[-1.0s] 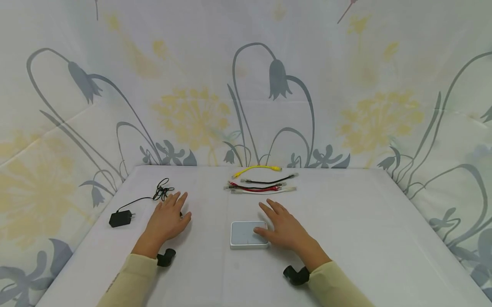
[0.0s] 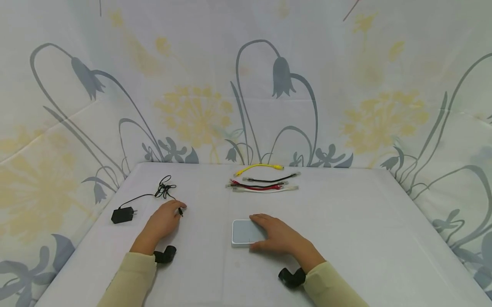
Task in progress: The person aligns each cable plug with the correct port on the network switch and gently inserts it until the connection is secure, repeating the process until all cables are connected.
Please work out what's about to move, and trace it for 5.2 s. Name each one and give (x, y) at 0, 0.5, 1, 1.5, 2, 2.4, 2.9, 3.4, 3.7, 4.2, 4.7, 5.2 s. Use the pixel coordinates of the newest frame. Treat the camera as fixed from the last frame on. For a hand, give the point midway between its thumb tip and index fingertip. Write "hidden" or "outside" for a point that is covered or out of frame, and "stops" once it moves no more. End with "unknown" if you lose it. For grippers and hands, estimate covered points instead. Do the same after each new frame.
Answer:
left hand: (185, 210) (184, 212) (187, 214) (193, 216) (199, 219) (203, 221) (208, 223) (213, 225) (216, 227) (221, 231) (223, 229) (226, 231)

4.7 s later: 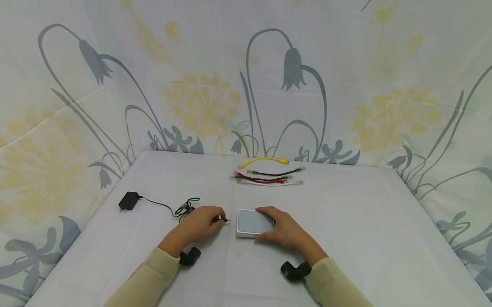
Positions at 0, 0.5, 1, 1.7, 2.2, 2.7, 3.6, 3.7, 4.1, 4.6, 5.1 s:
left hand: (227, 221) (230, 222) (232, 223) (234, 224) (234, 224) (233, 225) (233, 224) (233, 224) stops

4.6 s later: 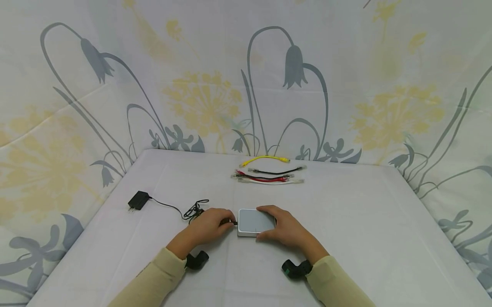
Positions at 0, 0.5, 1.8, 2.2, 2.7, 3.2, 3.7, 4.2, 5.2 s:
white and grey network switch: (256, 222) (256, 223) (257, 223) (258, 222) (258, 222) (256, 220) (253, 220) (246, 217) (231, 219)
left hand: (237, 224) (237, 226) (239, 225) (240, 223) (241, 224) (240, 222) (244, 220) (239, 219) (227, 212)
right hand: (258, 221) (257, 222) (259, 221) (259, 220) (259, 220) (259, 219) (255, 220) (251, 215) (238, 214)

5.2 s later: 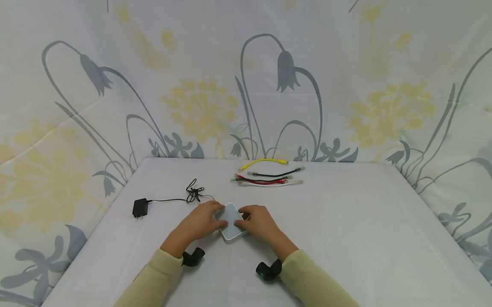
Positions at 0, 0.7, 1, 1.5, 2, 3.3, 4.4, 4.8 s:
white and grey network switch: (231, 222) (221, 217) (218, 213) (212, 210) stops
white ethernet cable: (270, 186) (270, 186) (270, 186) (270, 186) (270, 186) (275, 185) (278, 192) (280, 196)
left hand: (228, 215) (227, 218) (225, 215) (220, 211) stops
right hand: (239, 217) (229, 211) (226, 208) (221, 205) (225, 200) (249, 185) (250, 191) (251, 194)

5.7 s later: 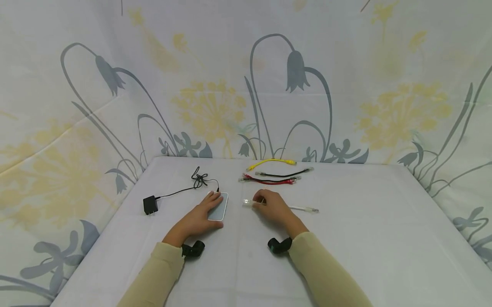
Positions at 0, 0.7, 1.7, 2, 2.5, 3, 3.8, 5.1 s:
white ethernet cable: (289, 207) (284, 212) (275, 217) (273, 217) (270, 217) (269, 217) (267, 218) (264, 219)
right hand: (255, 202) (249, 210) (241, 216) (239, 217) (237, 218) (236, 218) stops

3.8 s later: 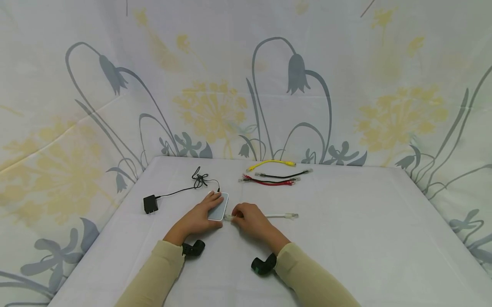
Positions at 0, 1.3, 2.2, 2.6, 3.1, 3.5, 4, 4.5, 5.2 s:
white ethernet cable: (268, 217) (265, 216) (265, 221) (267, 224) (285, 227) (249, 217) stops
right hand: (234, 217) (233, 217) (233, 217) (232, 218) (232, 215) (235, 207) (238, 196) (243, 187) (248, 181)

